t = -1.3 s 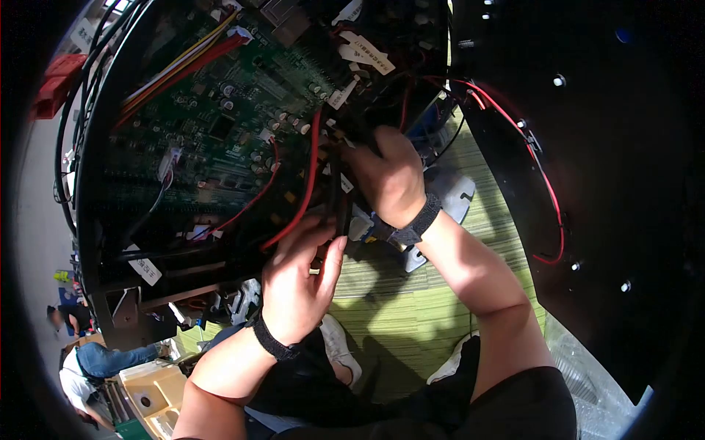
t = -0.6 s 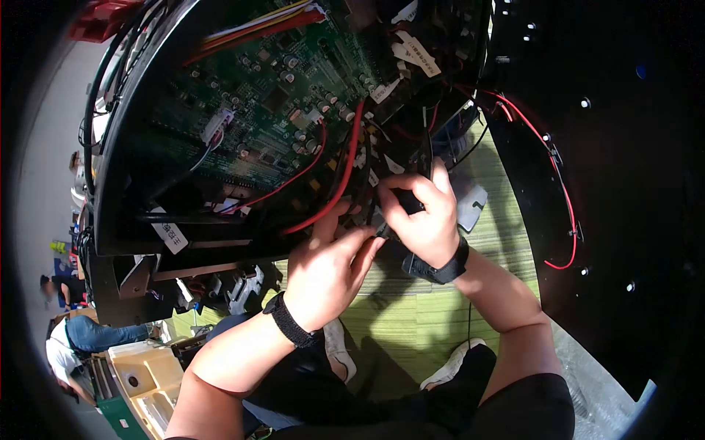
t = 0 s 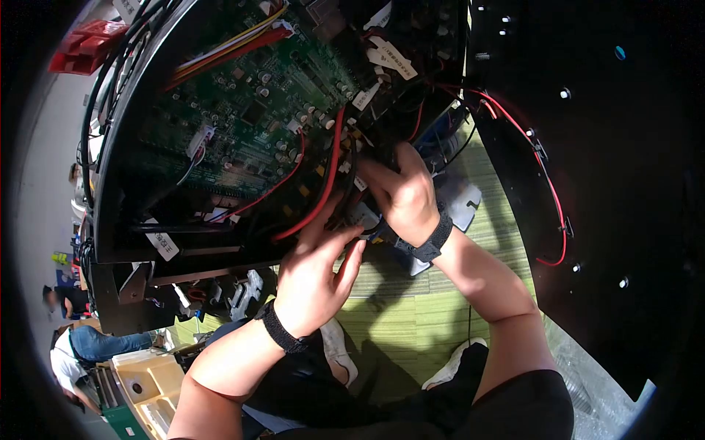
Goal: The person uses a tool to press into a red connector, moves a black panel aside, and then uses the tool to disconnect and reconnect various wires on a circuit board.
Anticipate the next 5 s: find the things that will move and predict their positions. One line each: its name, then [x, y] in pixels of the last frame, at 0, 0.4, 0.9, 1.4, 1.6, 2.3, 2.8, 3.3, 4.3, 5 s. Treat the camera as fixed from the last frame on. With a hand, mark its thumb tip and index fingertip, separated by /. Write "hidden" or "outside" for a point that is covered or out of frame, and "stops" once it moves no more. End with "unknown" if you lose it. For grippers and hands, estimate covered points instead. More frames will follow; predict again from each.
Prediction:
black hand tool with metal tip: [386, 148] [379, 146] [395, 170] [390, 186] [382, 192] [370, 180] [370, 181] [370, 183] [372, 188] [379, 190]
black cable with yellow connector: [370, 228] [372, 226] [356, 220] [371, 218] [367, 227] [368, 229] stops
left hand: [361, 247]/[358, 231] [360, 248]/[359, 231] [350, 238]/[351, 213] [362, 245]/[362, 227] [361, 249]/[362, 231] [361, 252]/[362, 236] stops
right hand: [371, 175]/[360, 161] [370, 184]/[359, 177] [369, 215]/[368, 203] [382, 190]/[388, 156] [376, 196]/[381, 174] [378, 200]/[381, 179] [377, 203]/[389, 195] [377, 202]/[385, 187] [373, 198]/[382, 183] [373, 197]/[390, 179]

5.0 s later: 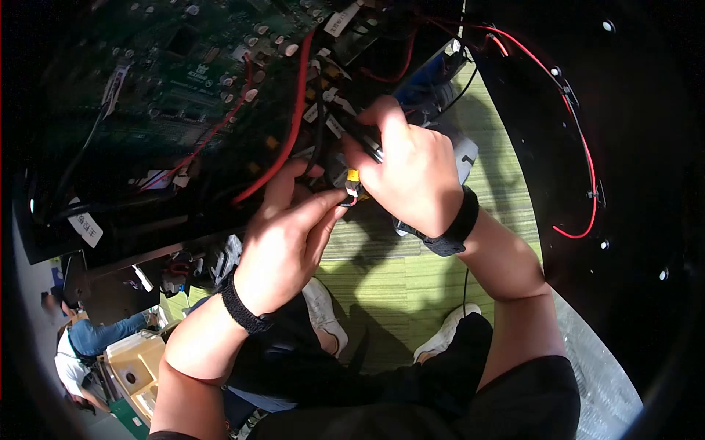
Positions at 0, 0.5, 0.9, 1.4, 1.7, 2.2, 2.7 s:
left hand: [338, 215]/[338, 196] [334, 215]/[334, 196] [338, 218]/[335, 199] [342, 222]/[336, 205] stops

